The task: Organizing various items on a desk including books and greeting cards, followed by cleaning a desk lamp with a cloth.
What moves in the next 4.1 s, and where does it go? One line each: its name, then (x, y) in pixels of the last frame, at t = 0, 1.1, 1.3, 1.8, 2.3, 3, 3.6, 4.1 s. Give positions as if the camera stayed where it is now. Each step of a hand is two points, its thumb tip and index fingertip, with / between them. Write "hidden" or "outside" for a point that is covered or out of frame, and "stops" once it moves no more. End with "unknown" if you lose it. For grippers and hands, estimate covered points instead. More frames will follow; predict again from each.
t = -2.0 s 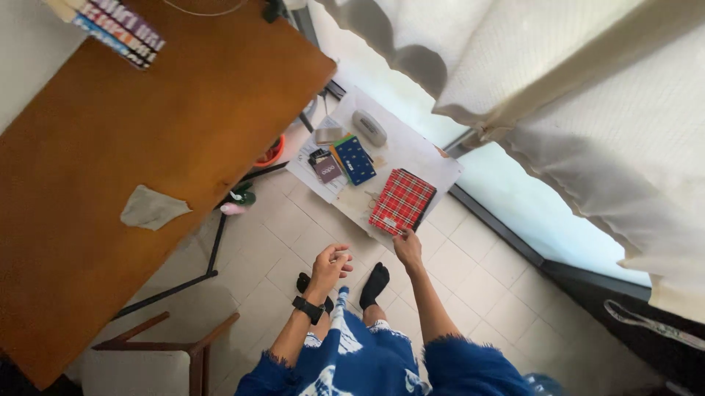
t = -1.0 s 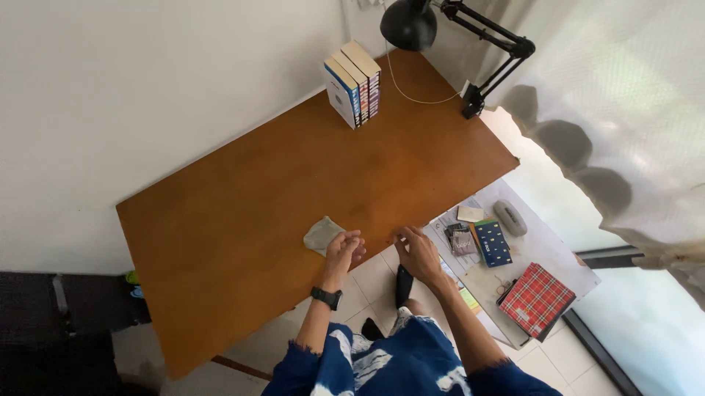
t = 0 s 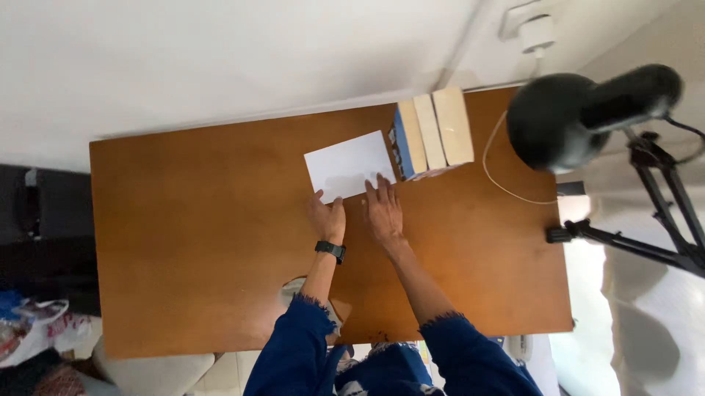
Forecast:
white KRIS instruction booklet: (350, 167) (369, 232) (377, 296) outside outside outside outside outside
left hand: (339, 196)/(322, 191) (325, 251)/(320, 230) (340, 307)/(349, 289) outside outside outside outside outside
right hand: (365, 201)/(369, 182) (387, 254)/(389, 252) (395, 325)/(393, 314) outside outside outside outside outside

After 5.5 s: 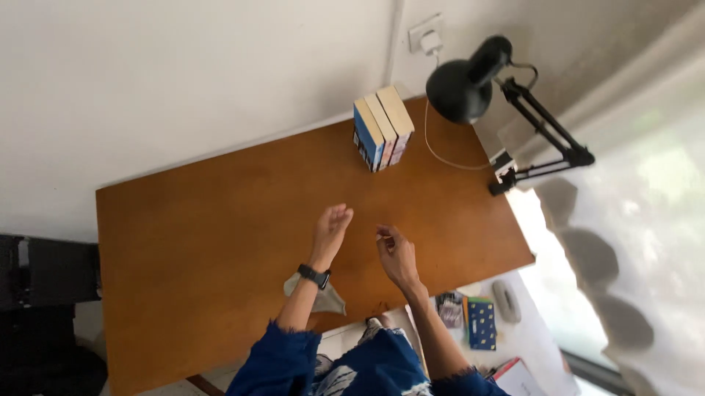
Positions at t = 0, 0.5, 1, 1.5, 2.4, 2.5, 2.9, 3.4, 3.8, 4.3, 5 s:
blue paperback book: (368, 134) (364, 134) (349, 140) (351, 152) (388, 340) (396, 363) outside (526, 393) (525, 363) (521, 373) (521, 373)
left hand: (349, 214)/(345, 208) (377, 140)/(364, 143) (360, 147)/(353, 148) (335, 156)/(349, 154) (364, 330)/(348, 348) (374, 346)/(368, 365) outside outside outside outside outside/(425, 390)
right hand: (378, 236)/(378, 228) (389, 178)/(389, 167) (359, 160)/(372, 140) (361, 165)/(367, 153) (404, 388)/(406, 368) outside outside outside (528, 391)/(530, 383) (507, 392)/(518, 386) outside

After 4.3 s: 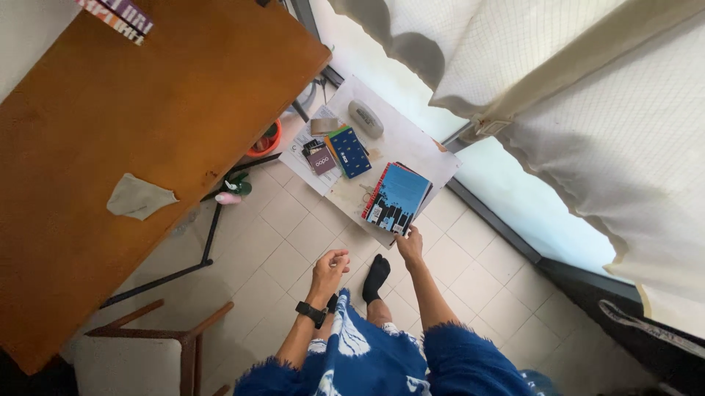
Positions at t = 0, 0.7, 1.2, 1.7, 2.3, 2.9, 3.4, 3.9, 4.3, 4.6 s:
red-orange paperback book: (110, 20) (110, 20) (110, 20) (110, 20) (95, 27) (88, 41) (60, 44) (98, 124) (197, 205) (269, 243)
left hand: (344, 256)/(347, 252) (256, 272)/(263, 264) (155, 233)/(164, 226) (124, 148)/(135, 145) (91, 31)/(109, 52) (88, 48)/(103, 55) (77, 74)/(106, 94) (73, 147)/(93, 140) (158, 229)/(167, 218) (230, 258)/(241, 247)
right hand: (395, 234)/(410, 225) (283, 272)/(279, 260) (161, 238)/(162, 224) (131, 136)/(125, 118) (114, 58)/(100, 30) (90, 58)/(85, 28) (76, 60)/(70, 39) (67, 100)/(81, 94) (206, 175)/(216, 178) (293, 236)/(304, 230)

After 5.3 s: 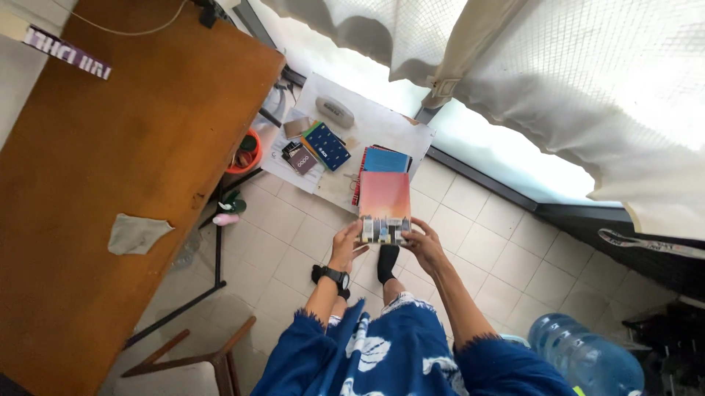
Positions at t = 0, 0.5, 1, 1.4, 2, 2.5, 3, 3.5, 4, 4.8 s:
red-orange paperback book: (384, 208) (386, 173) (392, 183) stops
purple Rapijali paperback book: (61, 51) (61, 51) (61, 51) (61, 51) (61, 51) (61, 51) (61, 51) (67, 64) (49, 75) (149, 189)
left hand: (361, 223)/(365, 223) (357, 226)/(350, 221) (366, 228)/(359, 223) (334, 245)/(333, 237) (219, 276)/(228, 267) (134, 246)/(151, 237) (95, 138)/(111, 136) (67, 94)/(91, 99) (49, 98)/(81, 101) (116, 219)/(142, 210)
right hand: (403, 233)/(406, 218) (397, 196)/(404, 185) (397, 211)/(405, 199) (380, 223)/(377, 213) (265, 254)/(263, 246) (170, 246)/(168, 239) (114, 124)/(115, 114) (86, 94)/(90, 65) (70, 95)/(63, 68) (152, 193)/(156, 182)

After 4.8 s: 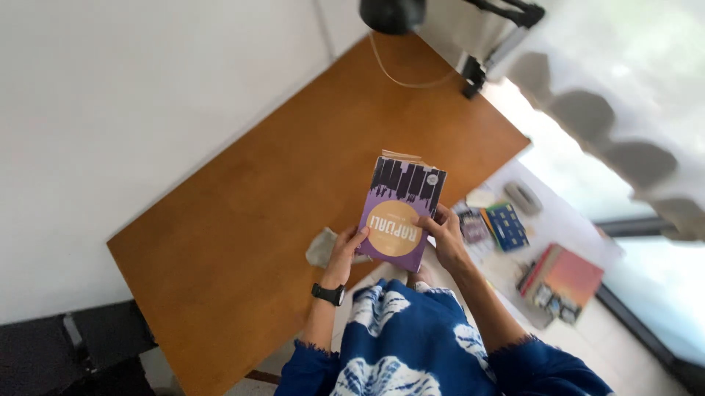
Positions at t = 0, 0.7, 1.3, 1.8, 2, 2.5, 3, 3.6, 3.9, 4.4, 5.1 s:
purple Rapijali paperback book: (401, 212) (509, 308) (566, 277) (553, 259) (553, 261) (573, 269) stops
grey cleaning cloth: (324, 249) (324, 249) (324, 249) (324, 249) (324, 249) (324, 249) (324, 249) (319, 240) (317, 243) (357, 232) (415, 166)
left hand: (364, 229)/(373, 225) (496, 327)/(490, 313) (554, 285)/(540, 273) (538, 258)/(519, 251) (542, 261)/(520, 252) (524, 289)/(511, 282) (405, 306)/(404, 299) (330, 252)/(331, 258) (326, 250)/(328, 258) (352, 233)/(350, 236) (383, 173)/(379, 172)
right hand: (416, 221)/(414, 210) (541, 346)/(528, 333) (607, 305)/(593, 298) (592, 281)/(584, 273) (585, 282)/(582, 273) (607, 313)/(615, 301) (478, 316)/(474, 306) (333, 259)/(326, 245) (334, 256)/(333, 253) (373, 225)/(378, 217) (440, 164)/(431, 157)

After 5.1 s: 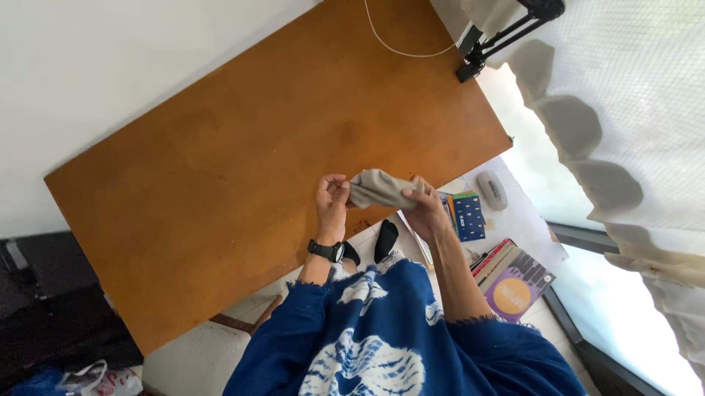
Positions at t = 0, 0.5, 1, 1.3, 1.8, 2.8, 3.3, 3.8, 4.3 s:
grey cleaning cloth: (381, 189) (354, 162) (393, 98) (405, 82) (408, 116) (414, 102) (420, 111) (446, 96) (451, 45)
black swing-arm desk lamp: hidden hidden outside outside (383, 30) (416, 98) (410, 98) (402, 107) (395, 118)
left hand: (347, 183)/(344, 181) (331, 149)/(334, 146) (347, 58)/(352, 54) outside (343, 56)/(361, 56) (373, 131)/(385, 126) (365, 113)/(386, 117) (371, 130)/(374, 139) (374, 131)/(381, 140)
right hand: (409, 191)/(400, 179) (377, 159)/(370, 157) (412, 102)/(405, 92) (421, 89)/(415, 85) (422, 121)/(417, 116) (383, 137)/(382, 106) (405, 141)/(411, 118) (415, 127)/(426, 102) (393, 76)/(401, 67)

